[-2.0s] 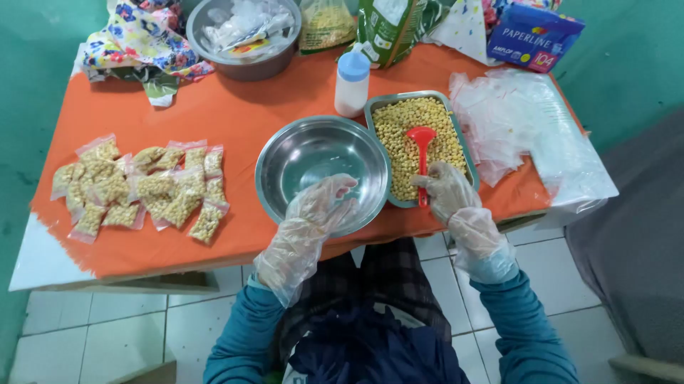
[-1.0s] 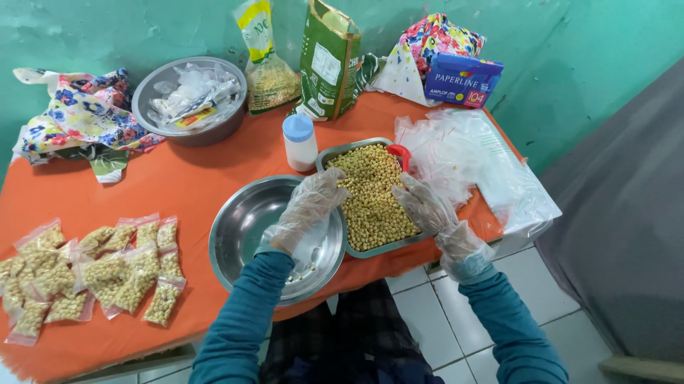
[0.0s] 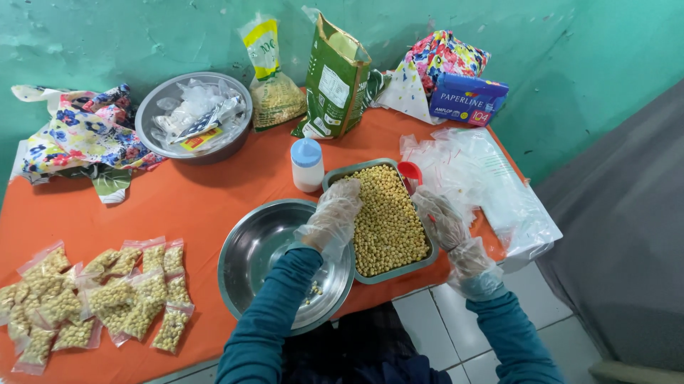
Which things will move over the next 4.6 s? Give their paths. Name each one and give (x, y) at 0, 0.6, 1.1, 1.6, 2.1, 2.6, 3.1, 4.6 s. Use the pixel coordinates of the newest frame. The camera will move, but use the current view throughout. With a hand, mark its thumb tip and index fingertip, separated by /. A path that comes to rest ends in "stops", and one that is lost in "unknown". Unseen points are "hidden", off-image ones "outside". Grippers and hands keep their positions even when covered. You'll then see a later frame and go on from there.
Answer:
red plastic scoop: (410, 175) (394, 165) (391, 197) (367, 211) (306, 234) (408, 198) (390, 207) (374, 212)
portion of soybeans: hidden hidden hidden (343, 212) (277, 268) stops
left hand: (365, 206)/(356, 184) (363, 193)/(354, 189) (377, 196)/(368, 190) (338, 218)/(341, 202) (279, 247)/(283, 234) (359, 219)/(356, 206) (362, 218)/(356, 212) (316, 223)/(318, 211)
right hand: (424, 207)/(414, 195) (405, 189)/(404, 179) (412, 193)/(411, 186) (410, 207)/(406, 199) (329, 273)/(315, 263) (413, 227)/(415, 215) (396, 237)/(398, 226) (388, 254)/(384, 240)

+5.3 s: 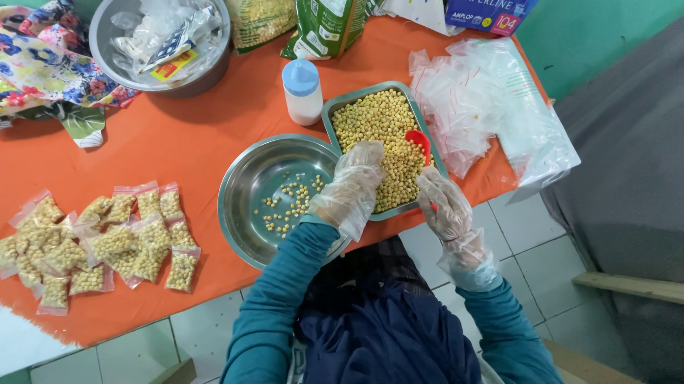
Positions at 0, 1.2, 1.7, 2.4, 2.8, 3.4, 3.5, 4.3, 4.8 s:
red plastic scoop: (422, 146) (313, 180) (439, 154) (407, 166) (394, 161) (338, 163) (369, 161) (402, 173) (396, 150)
left hand: (384, 167)/(374, 156) (288, 162)/(287, 144) (355, 165)/(355, 150) (394, 157)/(386, 154) (344, 159)/(344, 143) (282, 183)/(281, 163) (293, 184)/(292, 165) (375, 156)/(371, 153) (362, 138)/(364, 129)
right hand: (420, 192)/(415, 179) (345, 213)/(341, 206) (453, 169)/(448, 156) (439, 162)/(435, 155) (441, 160)/(434, 155) (367, 196)/(357, 185) (415, 169)/(406, 158) (439, 129)/(440, 125) (445, 128)/(444, 117)

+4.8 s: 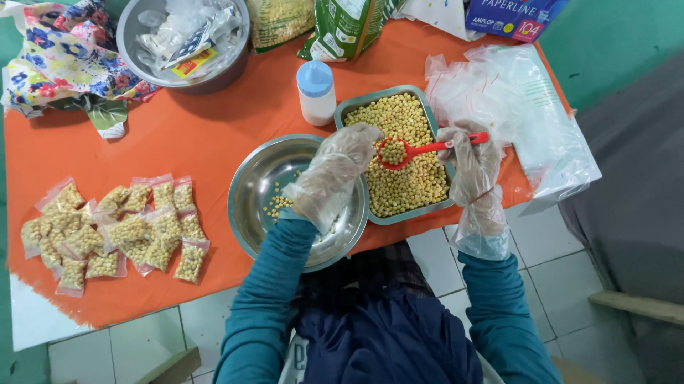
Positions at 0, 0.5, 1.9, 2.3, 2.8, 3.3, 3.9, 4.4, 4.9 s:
red plastic scoop: (408, 151) (264, 192) (447, 150) (423, 154) (406, 169) (365, 158) (408, 115) (417, 144) (232, 274)
left hand: (375, 139)/(378, 130) (285, 161)/(287, 136) (377, 153)/(374, 141) (392, 143)/(386, 127) (362, 135)/(357, 121) (346, 133)/(333, 120) (385, 114)/(366, 113) (393, 122)/(380, 111) (317, 161)/(313, 144)
right hand: (460, 131)/(460, 120) (330, 214)/(320, 202) (475, 145)/(480, 135) (436, 153)/(432, 138) (446, 153)/(450, 140) (409, 160)/(402, 148) (410, 141)/(405, 131) (463, 132)/(454, 126) (369, 202)/(359, 199)

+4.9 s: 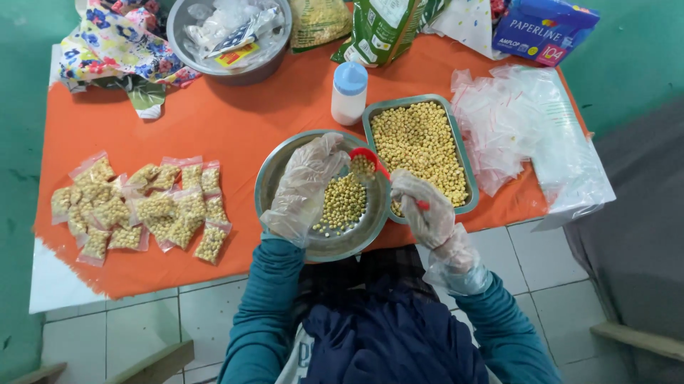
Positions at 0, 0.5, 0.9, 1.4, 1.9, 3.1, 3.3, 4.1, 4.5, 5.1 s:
red plastic scoop: (373, 165) (407, 151) (385, 201) stops
white bottle with blue cap: (348, 94) (348, 94) (348, 94) (343, 80) (322, 128) (379, 136) (365, 135) (360, 79) (354, 88) (354, 88)
portion of soybeans: (341, 203) (341, 203) (341, 203) (341, 203) (341, 203) (341, 203) (341, 203) (341, 203) (341, 203) (323, 212)
left hand: (344, 156)/(341, 140) (322, 172)/(322, 155) (307, 155)/(310, 139) (241, 173)/(247, 158) (310, 154)/(315, 143) (312, 173)/(323, 150) (300, 175)/(312, 150) (296, 184)/(310, 170) (328, 177)/(327, 161) (330, 224)/(329, 195)
right hand: (396, 194)/(386, 191) (418, 200)/(409, 184) (389, 162)/(392, 131) (318, 93)/(341, 44) (318, 140)/(298, 99) (377, 144)/(369, 138) (368, 149)/(359, 140) (351, 91)/(367, 41) (371, 98)/(384, 69) (345, 217)/(339, 187)

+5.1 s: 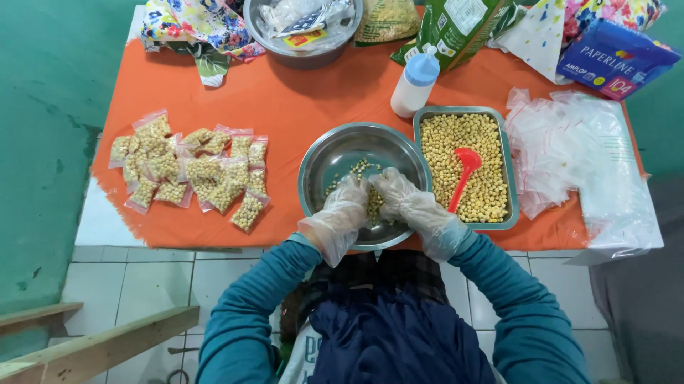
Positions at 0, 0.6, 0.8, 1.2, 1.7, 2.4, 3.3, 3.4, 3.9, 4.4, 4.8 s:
portion of soybeans: (371, 196) (372, 204) (368, 189) (371, 203) (364, 185) (373, 200) (382, 206) (385, 201) (372, 200) stops
left hand: (363, 215)/(366, 187) (367, 211)/(358, 190) (371, 212)/(363, 192) (374, 208)/(364, 188) (391, 205)/(382, 186) (369, 174)/(368, 161) (385, 209)/(375, 192) (396, 214)/(381, 186) (359, 221)/(358, 181) (374, 207)/(370, 189) (362, 220)/(359, 191)
right hand: (379, 210)/(378, 181) (383, 225)/(371, 176) (364, 222)/(368, 187) (373, 203)/(368, 185) (363, 193)/(377, 195) (386, 190)/(379, 184) (384, 196)/(394, 191) (385, 195)/(391, 180) (378, 228)/(369, 186) (376, 210)/(374, 185) (380, 231)/(368, 188)

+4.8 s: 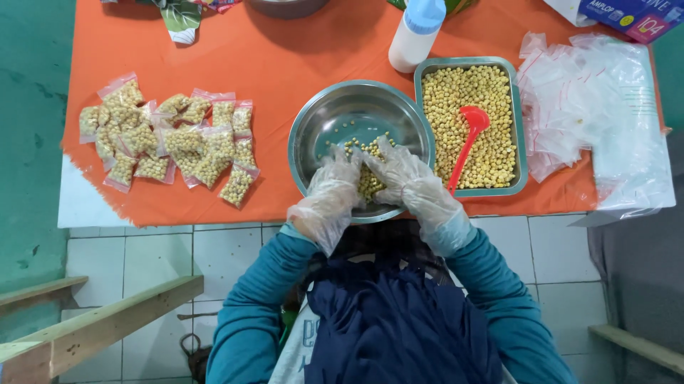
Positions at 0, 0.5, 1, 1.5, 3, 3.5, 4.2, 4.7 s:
portion of soybeans: (370, 173) (372, 172) (364, 156) (370, 173) (362, 170) (373, 172) (364, 164) (365, 176)
left hand: (357, 190)/(354, 158) (367, 180)/(362, 156) (378, 191)/(369, 141) (354, 194)/(347, 162) (355, 188)/(349, 144) (381, 177)/(370, 158) (357, 195)/(346, 159) (366, 196)/(346, 154)
right hand: (377, 200)/(363, 155) (377, 174)/(367, 151) (360, 190)/(363, 161) (377, 182)/(367, 156) (368, 176)/(378, 152) (390, 186)/(390, 169) (364, 179)/(367, 171) (372, 185)/(364, 154)

